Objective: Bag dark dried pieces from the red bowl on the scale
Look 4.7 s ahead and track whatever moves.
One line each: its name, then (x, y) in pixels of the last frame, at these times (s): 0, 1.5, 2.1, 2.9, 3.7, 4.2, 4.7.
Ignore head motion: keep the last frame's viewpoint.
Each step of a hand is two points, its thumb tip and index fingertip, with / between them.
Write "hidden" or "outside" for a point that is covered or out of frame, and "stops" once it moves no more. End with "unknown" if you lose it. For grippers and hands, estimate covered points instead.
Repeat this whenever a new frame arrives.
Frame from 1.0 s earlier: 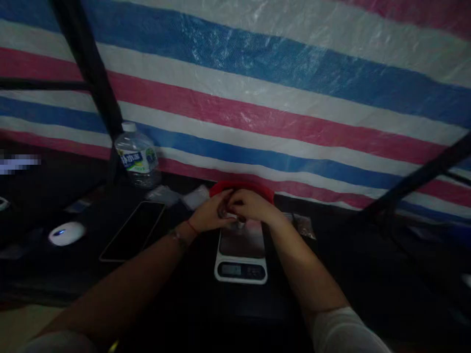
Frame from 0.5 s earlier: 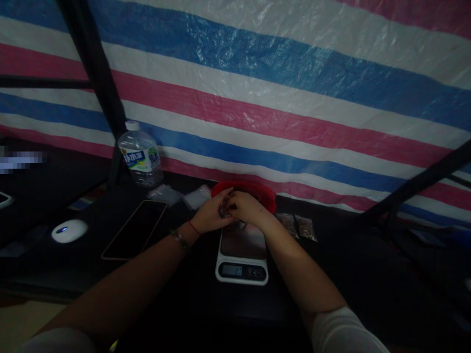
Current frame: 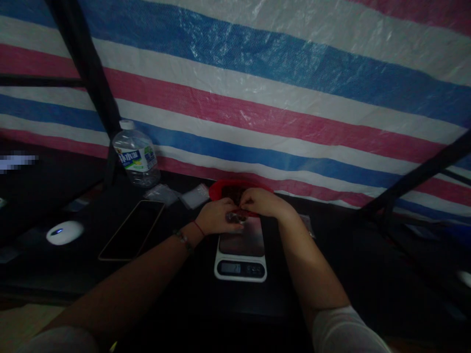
small clear plastic cup: (240, 217) hidden hidden hidden hidden (242, 199) (239, 196)
small clear zip bag of dried pieces: (230, 216) hidden hidden hidden hidden (226, 202) (223, 200)
left hand: (242, 227)/(239, 213) (234, 206)/(230, 201) (235, 204)/(231, 198) (234, 203)/(230, 199) (234, 203)/(230, 198) (233, 204)/(230, 197) (231, 206)/(228, 190)
right hand: (246, 207)/(242, 213) (236, 200)/(230, 198) (235, 199)/(228, 196) (236, 196)/(231, 195) (232, 198)/(228, 197) (245, 192)/(239, 192) (234, 203)/(231, 199)

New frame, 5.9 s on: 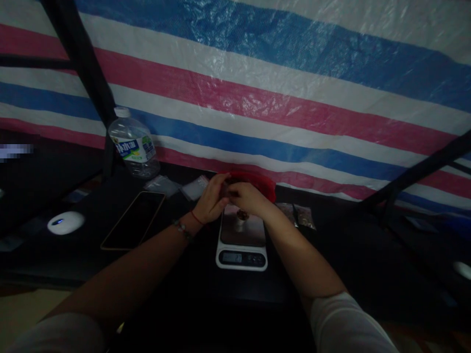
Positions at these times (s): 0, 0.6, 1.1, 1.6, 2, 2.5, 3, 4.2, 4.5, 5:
small clear plastic cup: (242, 217) (242, 217) (242, 217) (241, 209) (240, 186) (232, 186) (244, 210) hidden hidden (243, 218)
small clear zip bag of dried pieces: (225, 190) (234, 193) (222, 188) (218, 188) (224, 194) (222, 193) (219, 193) (222, 202) (220, 201) (226, 200)
left hand: (230, 200)/(230, 175) (230, 201)/(236, 178) (230, 195)/(226, 181) (227, 192)/(224, 186) (234, 202)/(232, 191) (233, 200)/(230, 190) (232, 198)/(225, 193) (225, 190)/(222, 199) (216, 183)/(224, 196) (234, 213)/(234, 191)
right hand: (229, 196)/(228, 201) (234, 199)/(230, 197) (242, 205)/(236, 195) (243, 216)/(232, 206) (234, 196)/(234, 178) (232, 192)/(227, 182) (248, 216)/(239, 208) (217, 214)/(218, 206) (223, 204)/(220, 205) (235, 198)/(229, 197)

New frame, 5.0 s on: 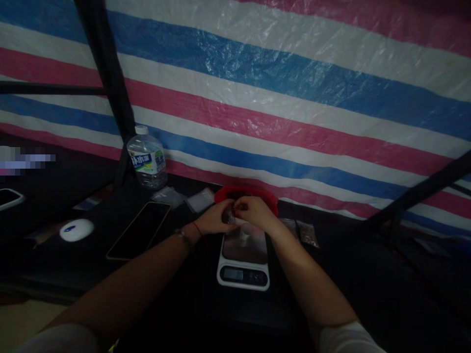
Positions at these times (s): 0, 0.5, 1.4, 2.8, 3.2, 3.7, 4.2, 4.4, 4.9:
small clear zip bag of dried pieces: (230, 214) (227, 209) (266, 180) (254, 188) (255, 193) (254, 191) (255, 191) (254, 193) (253, 197)
left hand: (237, 227)/(238, 205) (234, 219)/(235, 198) (269, 195)/(271, 185) (255, 191)/(255, 191) (256, 181)/(250, 187) (254, 180)/(250, 182) (256, 180)/(251, 184) (257, 181)/(252, 184) (257, 187)/(256, 188)
right hand: (238, 212)/(233, 210) (228, 213)/(228, 217) (269, 194)/(265, 184) (264, 186)/(264, 184) (266, 184)/(265, 182) (265, 185)/(265, 184) (267, 181)/(266, 184) (263, 184)/(263, 185) (260, 187)/(259, 187)

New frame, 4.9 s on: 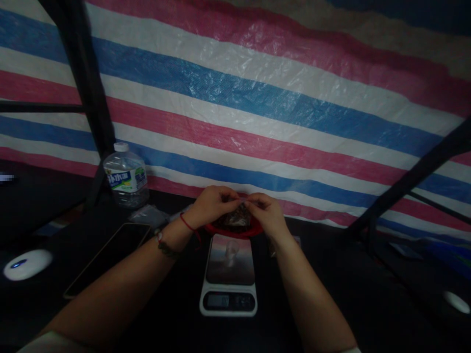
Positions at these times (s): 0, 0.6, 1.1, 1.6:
small clear zip bag of dried pieces: (238, 214) (240, 211) (246, 208) (263, 228)
left hand: (241, 203)/(241, 204) (239, 196)/(232, 202) (243, 198)/(241, 203) (255, 214)/(251, 219)
right hand: (244, 204)/(244, 203) (251, 198)/(250, 202) (245, 203)/(242, 202) (262, 215)/(260, 222)

